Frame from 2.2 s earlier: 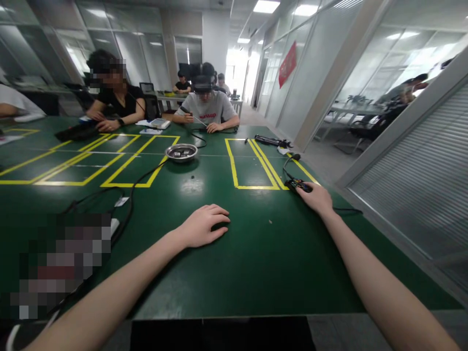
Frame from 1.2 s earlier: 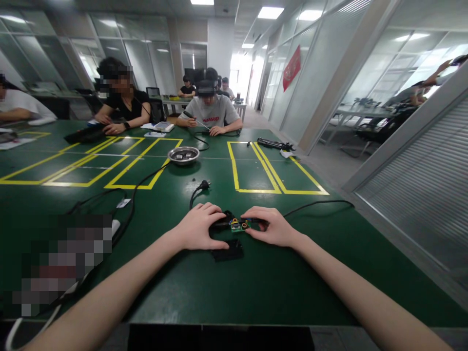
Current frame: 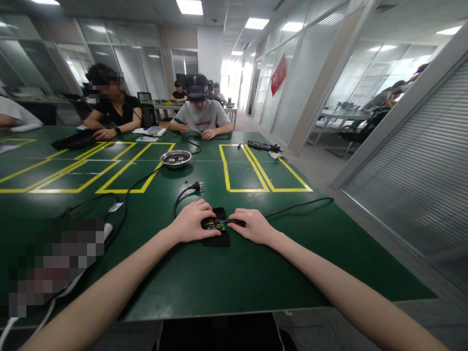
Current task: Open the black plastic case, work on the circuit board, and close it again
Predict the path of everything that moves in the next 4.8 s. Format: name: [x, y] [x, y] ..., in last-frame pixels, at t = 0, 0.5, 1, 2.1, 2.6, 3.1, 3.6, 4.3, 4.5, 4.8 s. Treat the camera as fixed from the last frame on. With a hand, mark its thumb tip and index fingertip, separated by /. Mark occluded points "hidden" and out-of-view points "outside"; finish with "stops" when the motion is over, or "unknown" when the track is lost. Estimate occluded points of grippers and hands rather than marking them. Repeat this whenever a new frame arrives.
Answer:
black plastic case top cover: [219, 212] [219, 212] [219, 212] [219, 212] [219, 212] [219, 212] [219, 212] [217, 209] [215, 202] [219, 207]
left hand: [220, 234]/[215, 222] [211, 209]/[205, 216] [205, 209]/[197, 226] [206, 221]/[195, 236] [208, 222]/[197, 235] [210, 218]/[201, 231] [210, 216]/[203, 227] [210, 214]/[210, 211] [210, 215]/[214, 203] [210, 216]/[218, 204]
right hand: [227, 224]/[227, 223] [227, 223]/[229, 221] [227, 222]/[232, 224] [225, 225]/[234, 234] [228, 226]/[234, 236] [229, 226]/[235, 232] [229, 224]/[234, 231] [227, 219]/[224, 216] [227, 218]/[219, 202] [225, 218]/[216, 211]

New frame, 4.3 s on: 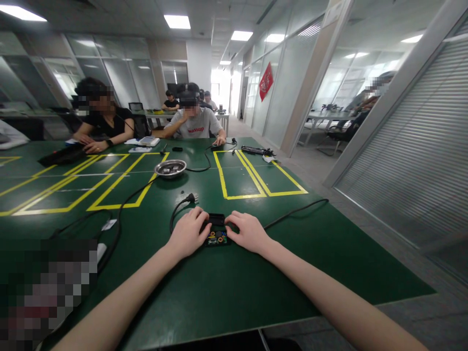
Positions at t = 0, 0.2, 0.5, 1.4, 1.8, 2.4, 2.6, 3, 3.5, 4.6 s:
black plastic case top cover: [216, 219] [213, 212] [217, 217] [219, 226] [221, 233] [221, 234] [221, 231] [217, 227] [223, 227] [223, 232]
black plastic case bottom shell: [218, 243] [218, 243] [218, 243] [218, 243] [218, 243] [221, 240] [221, 236] [217, 233] [223, 232] [224, 236]
left hand: [209, 223]/[209, 220] [209, 225]/[213, 211] [209, 226]/[217, 213] [212, 228]/[219, 217] [211, 242]/[217, 235] [220, 240]/[218, 232] [219, 239]/[218, 230] [219, 232]/[217, 230] [220, 238]/[222, 218] [220, 240]/[224, 224]
right hand: [226, 227]/[224, 224] [226, 226]/[218, 210] [224, 227]/[215, 220] [227, 228]/[219, 228] [224, 239]/[217, 233] [225, 244]/[216, 231] [222, 238]/[216, 227] [228, 231]/[215, 225] [227, 221]/[224, 224] [227, 239]/[220, 224]

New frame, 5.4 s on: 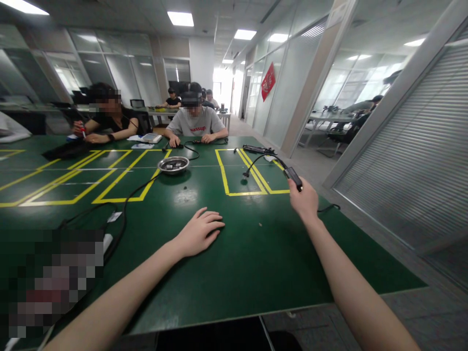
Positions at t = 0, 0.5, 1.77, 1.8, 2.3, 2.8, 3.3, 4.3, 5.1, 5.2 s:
green circuit board with attached power cord: hidden hidden [291, 194] [291, 194] [291, 195] [293, 194] [292, 194] [236, 217] [212, 227] [213, 227]
black plastic case top cover: [295, 177] [273, 193] [297, 191] [296, 189] [298, 188] [296, 188] [291, 188] [212, 208] [217, 213] [217, 213]
black plastic case bottom shell: [293, 180] [272, 196] [294, 195] [289, 197] [288, 199] [288, 197] [287, 196] [213, 248] stops
left hand: [217, 231]/[225, 228] [218, 232]/[225, 228] [218, 233]/[226, 229] [218, 233]/[226, 229] [218, 233]/[226, 229] [218, 233]/[227, 229] [219, 233]/[227, 229] [217, 241]/[220, 211] [219, 241]/[220, 217] [218, 240]/[218, 219]
right hand: [289, 180]/[290, 178] [271, 196]/[273, 188] [293, 192]/[299, 189] [293, 191]/[299, 189] [297, 192]/[299, 192] [284, 195]/[290, 193] [284, 194]/[289, 192] [237, 224]/[233, 212] [233, 224]/[237, 226] [234, 224]/[237, 226]

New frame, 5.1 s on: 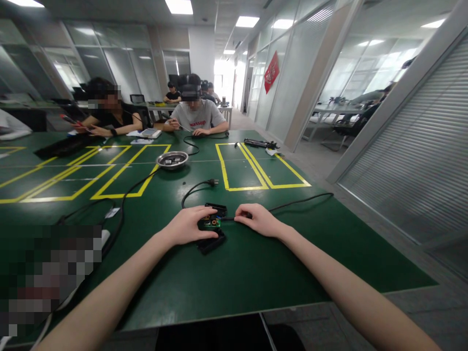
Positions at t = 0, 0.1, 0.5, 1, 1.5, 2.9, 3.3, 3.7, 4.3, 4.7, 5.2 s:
black plastic case bottom shell: [211, 242] [212, 241] [212, 239] [213, 232] stops
left hand: [218, 237]/[219, 212] [217, 236]/[218, 214] [210, 239]/[216, 210] [213, 228]/[213, 211] [216, 228]/[214, 210] [204, 212]/[203, 211] [203, 205]/[192, 215] [206, 215]/[190, 226] [206, 214]/[194, 226] [208, 216]/[198, 228] [205, 212]/[204, 208]
right hand: [233, 220]/[237, 222] [234, 220]/[237, 222] [235, 218]/[239, 221] [235, 216]/[238, 219] [234, 214]/[237, 217] [235, 213]/[238, 217] [235, 212]/[238, 217] [232, 223]/[237, 226] [232, 214]/[244, 224] [226, 227]/[224, 231] [225, 232]/[221, 228]

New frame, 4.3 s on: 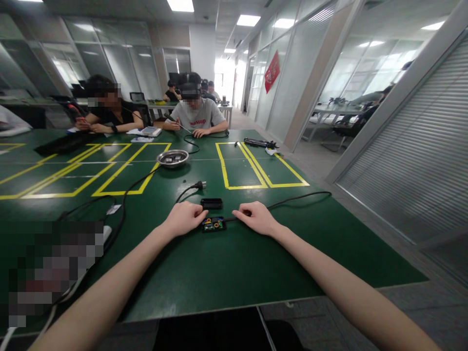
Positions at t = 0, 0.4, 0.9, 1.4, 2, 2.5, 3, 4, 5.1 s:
black plastic case top cover: [211, 203] [211, 203] [211, 203] [212, 208] [211, 220] [212, 224] [219, 220] stops
left hand: [206, 212]/[194, 223] [208, 213]/[197, 225] [204, 210]/[204, 206] [204, 217]/[204, 210] [196, 227]/[210, 217] [211, 239]/[219, 218] [212, 234]/[219, 218] [214, 230]/[215, 218] [218, 227]/[213, 224]
right hand: [231, 212]/[243, 221] [225, 224]/[223, 228] [224, 229]/[220, 225] [226, 221]/[219, 216] [224, 225]/[222, 219] [224, 227]/[221, 216] [225, 227]/[224, 218] [226, 233]/[222, 218] [225, 228]/[219, 217]

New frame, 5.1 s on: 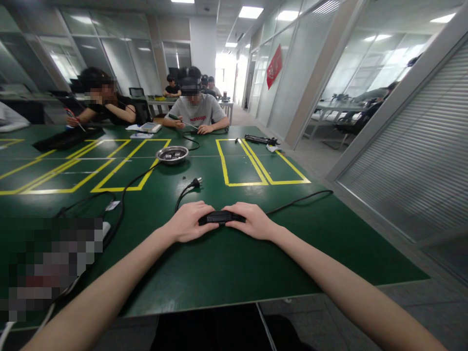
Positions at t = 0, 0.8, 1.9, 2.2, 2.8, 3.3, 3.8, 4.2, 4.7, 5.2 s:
black plastic case top cover: [220, 215] [220, 217] [220, 215] [223, 213] [221, 214] [252, 185] [282, 178] [298, 175] stops
black plastic case bottom shell: [220, 221] [220, 222] [221, 221] [223, 219] [221, 219] [251, 189] [281, 182] [296, 179] [296, 181] [289, 186]
left hand: [218, 224]/[213, 220] [220, 226]/[219, 218] [221, 219]/[221, 214] [218, 221]/[219, 213] [220, 220]/[211, 219] [211, 208]/[214, 201] [215, 219]/[219, 215] stops
right hand: [225, 224]/[219, 214] [223, 226]/[216, 215] [230, 217]/[219, 210] [226, 220]/[222, 210] [225, 225]/[217, 209] [248, 190]/[247, 175] [279, 182]/[282, 173] [293, 179]/[299, 172] [291, 178]/[298, 175] [301, 176]/[298, 180]

